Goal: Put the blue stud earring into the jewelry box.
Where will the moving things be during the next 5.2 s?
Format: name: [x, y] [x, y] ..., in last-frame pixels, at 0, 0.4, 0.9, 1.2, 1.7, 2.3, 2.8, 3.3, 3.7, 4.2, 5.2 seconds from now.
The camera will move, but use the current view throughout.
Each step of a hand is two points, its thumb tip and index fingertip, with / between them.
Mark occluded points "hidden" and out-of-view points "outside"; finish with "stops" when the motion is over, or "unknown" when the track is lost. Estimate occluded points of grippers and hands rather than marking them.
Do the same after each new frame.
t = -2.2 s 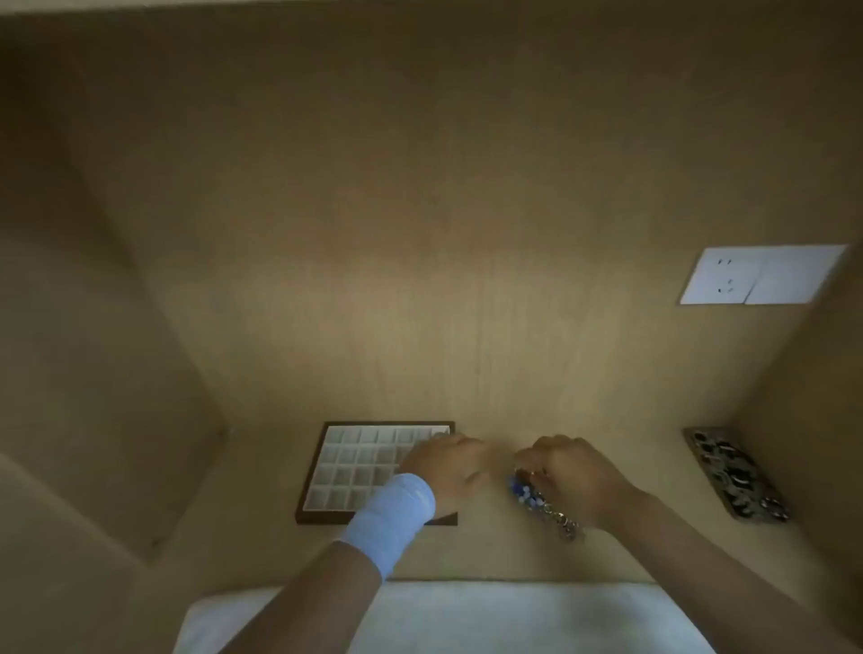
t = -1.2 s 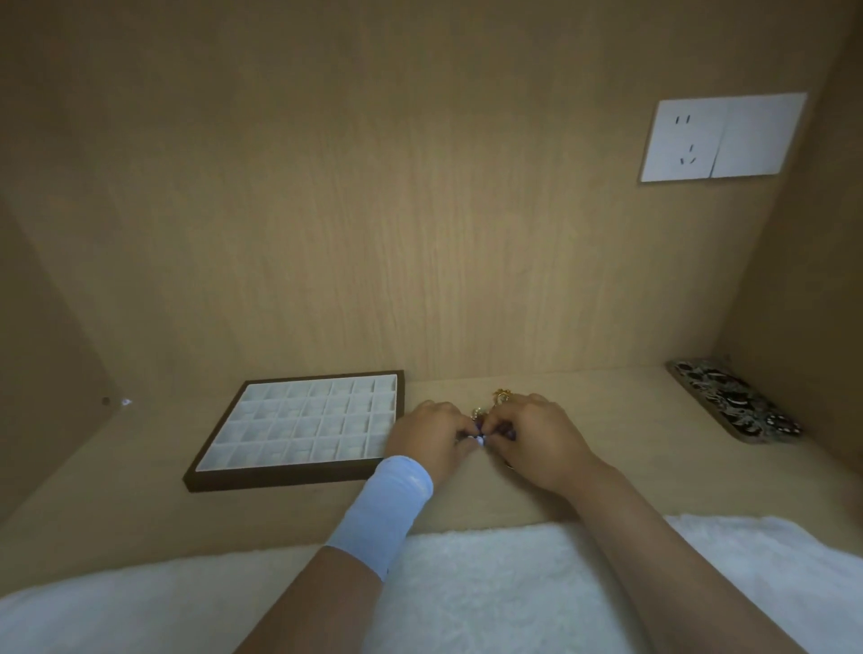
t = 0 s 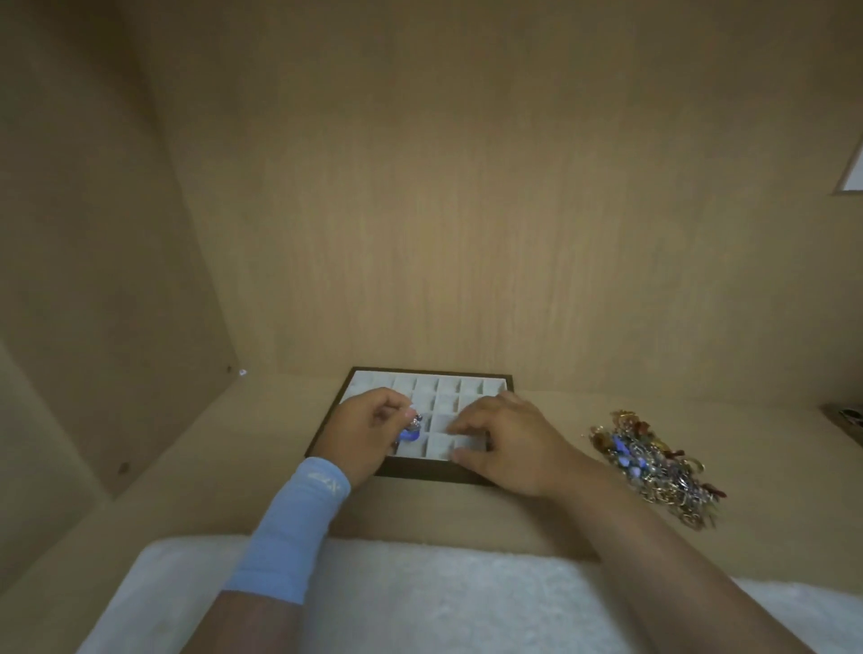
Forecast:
brown jewelry box with white compartments: [421, 421] [461, 433] stops
blue stud earring: [410, 427] [376, 417] [382, 415] [362, 429] [373, 445] [379, 454] [387, 456] [379, 458] [378, 459] [376, 460] [384, 456]
left hand: [410, 409]/[413, 416] [373, 406]/[379, 401] [375, 399]/[376, 394] [366, 401]/[361, 402] [379, 437]/[371, 429] [371, 450]/[367, 448] [380, 451]/[377, 458] [375, 447]/[379, 445] [377, 453]/[379, 455] [366, 449]/[374, 445] [580, 424]/[588, 424]
right hand: [452, 451]/[448, 430] [489, 449]/[492, 445] [387, 412]/[386, 427] [366, 411]/[362, 389] [383, 424]/[376, 428] [377, 447]/[373, 444] [398, 442]/[397, 445] [380, 448]/[391, 458] [376, 452]/[391, 458] [378, 453]/[368, 463] [619, 427]/[608, 430]

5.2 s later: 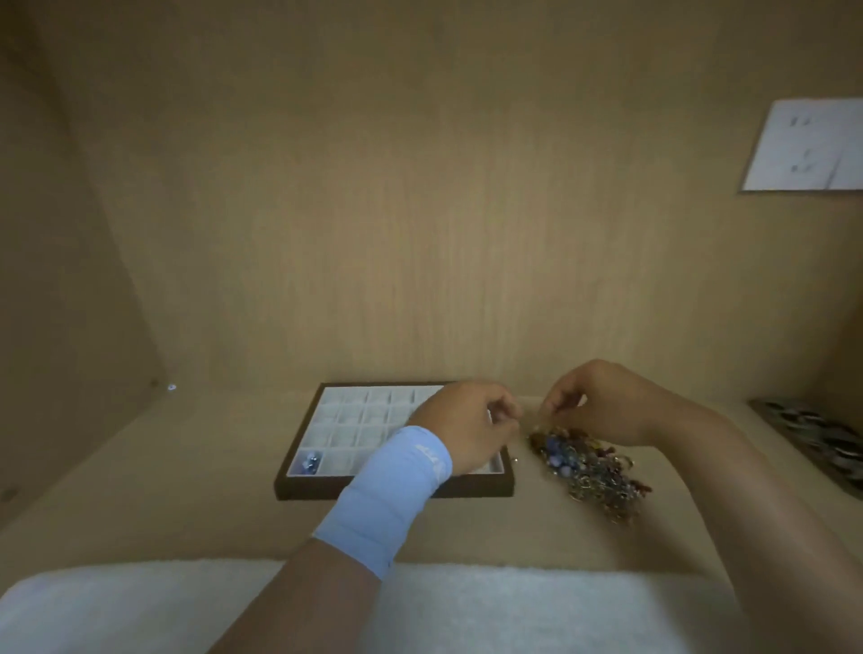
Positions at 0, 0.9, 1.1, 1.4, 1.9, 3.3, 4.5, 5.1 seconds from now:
blue stud earring: [557, 454] [561, 432] [554, 405] [507, 403] [347, 425] [341, 462] stops
left hand: [514, 420]/[523, 420] [559, 435]/[565, 427] [554, 415]/[551, 414] [500, 385]/[510, 395] [338, 402]/[351, 417] [331, 449]/[339, 453] [306, 448]/[316, 454] [280, 433]/[296, 436]
right hand: [555, 423]/[544, 426] [568, 420]/[566, 424] [566, 394]/[559, 393] [513, 390]/[509, 385] [347, 429]/[351, 416] [350, 449]/[340, 440] [335, 460]/[342, 464] [305, 450]/[300, 454]

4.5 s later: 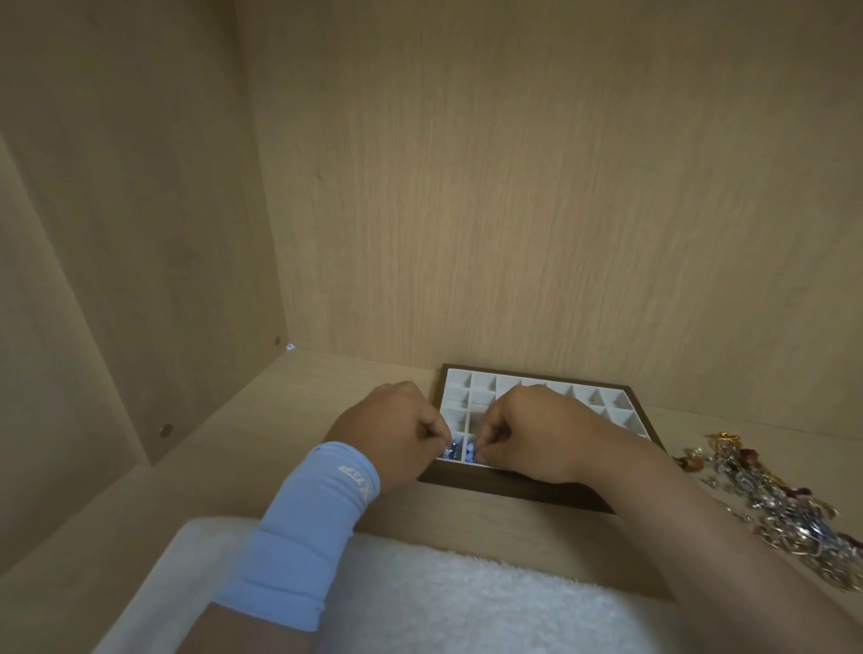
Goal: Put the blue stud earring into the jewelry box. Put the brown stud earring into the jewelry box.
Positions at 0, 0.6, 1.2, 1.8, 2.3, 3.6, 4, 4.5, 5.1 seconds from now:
blue stud earring: [453, 450] [453, 433] [454, 415] [443, 445] [444, 450] [444, 450] [444, 450] [444, 450] hidden
brown stud earring: [692, 461] [692, 461] [692, 461] [692, 461] [692, 461] [692, 461] [699, 461] [715, 407] [591, 420]
left hand: [444, 432]/[454, 440] [417, 412]/[434, 417] [456, 418]/[456, 413] [425, 425]/[434, 432] [437, 413]/[437, 424] [694, 430]/[698, 440] [699, 462]/[683, 455] [717, 420]/[706, 406] [575, 436]/[580, 426]
right hand: [475, 449]/[480, 456] [443, 434]/[435, 437] [456, 406]/[448, 391] [453, 439]/[442, 442] [449, 431]/[453, 444] [741, 429]/[723, 434] [722, 467]/[714, 465] [722, 405]/[703, 396] [596, 420]/[593, 411]

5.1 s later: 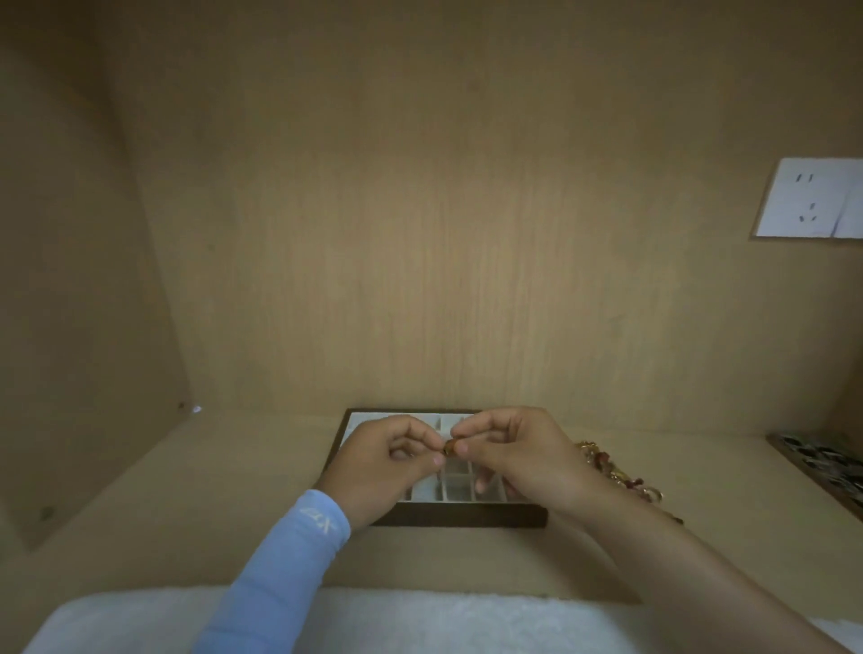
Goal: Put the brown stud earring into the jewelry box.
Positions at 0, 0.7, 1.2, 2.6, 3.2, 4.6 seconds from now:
brown stud earring: [449, 446] [393, 475] [395, 479] [397, 478] hidden [399, 489]
left hand: [440, 462]/[441, 452] [370, 468]/[384, 465] [375, 469]/[388, 464] [384, 468]/[395, 471] [386, 471]/[397, 472] [583, 423]/[585, 413]
right hand: [454, 445]/[454, 438] [396, 475]/[389, 472] [394, 471]/[399, 474] [388, 480]/[405, 484] [391, 474]/[402, 481] [591, 417]/[582, 410]

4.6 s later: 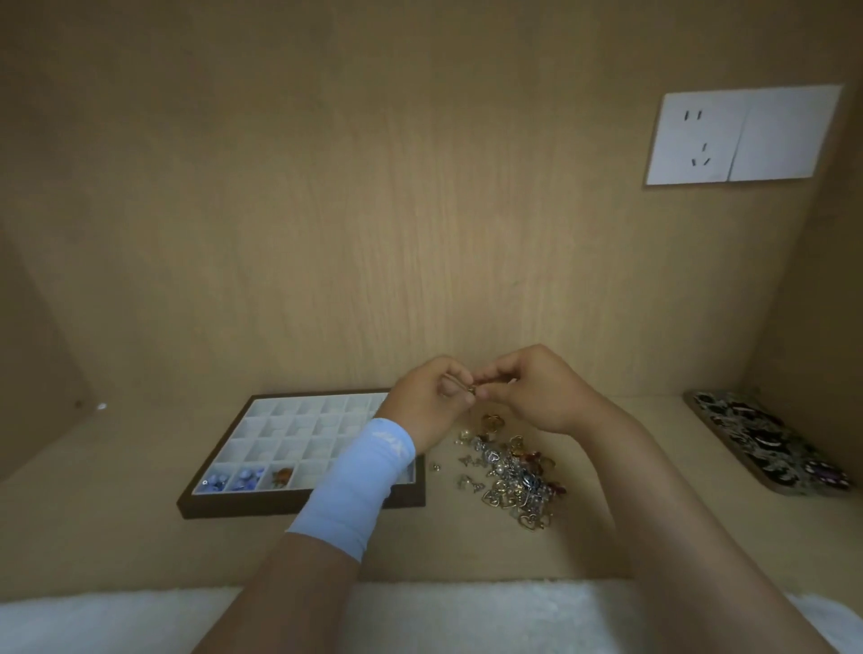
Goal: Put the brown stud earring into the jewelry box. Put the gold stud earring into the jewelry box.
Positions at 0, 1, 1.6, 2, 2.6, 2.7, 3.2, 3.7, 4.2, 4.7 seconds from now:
brown stud earring: [473, 390] [297, 475] [302, 476] [309, 469] stops
gold stud earring: [492, 422] [492, 422] [492, 422] [492, 422] [490, 420] [489, 420] [487, 418] [491, 401] [374, 414] [327, 460]
left hand: [470, 398]/[472, 388] [253, 482]/[261, 477] [248, 469]/[264, 470] [278, 495]/[281, 442] [323, 468]/[334, 427] [361, 441]/[373, 416] [476, 411]/[482, 417] [490, 401]/[490, 399] [366, 412]/[366, 412] [319, 462]/[320, 461]
right hand: [478, 391]/[466, 385] [267, 476]/[271, 474] [270, 474]/[271, 481] [272, 496]/[289, 447] [402, 414]/[399, 406] [450, 398]/[442, 398] [491, 427]/[471, 419] [489, 403]/[486, 389] [368, 417]/[371, 405] [323, 458]/[327, 459]

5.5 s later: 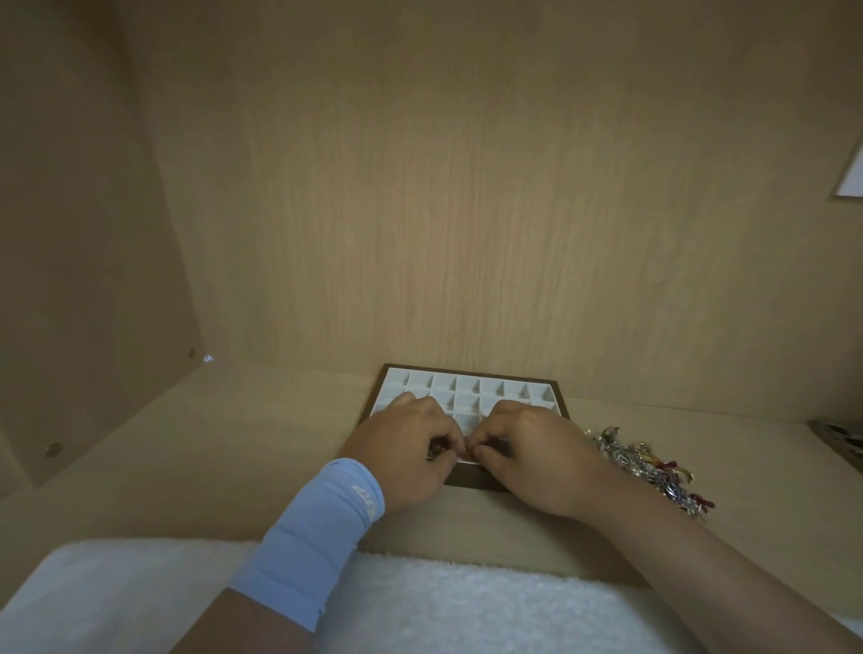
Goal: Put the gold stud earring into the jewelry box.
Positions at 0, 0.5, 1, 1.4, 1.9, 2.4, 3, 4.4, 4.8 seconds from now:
gold stud earring: hidden hidden hidden hidden [637, 416] [525, 395] [488, 445] hidden [493, 456]
left hand: [459, 445]/[469, 447] [474, 441]/[482, 425] [650, 434]/[655, 437] [677, 472]/[671, 461] [654, 416]/[647, 406] [533, 393]/[527, 389] [489, 442]/[492, 443] [577, 403]/[587, 410] [637, 427]/[647, 434]
right hand: [475, 444]/[463, 445] [526, 421]/[509, 425] [673, 444]/[665, 444] [680, 472]/[684, 465] [644, 420]/[645, 416] [531, 391]/[529, 391] [494, 440]/[492, 446] [639, 412]/[630, 415] [639, 440]/[635, 441]

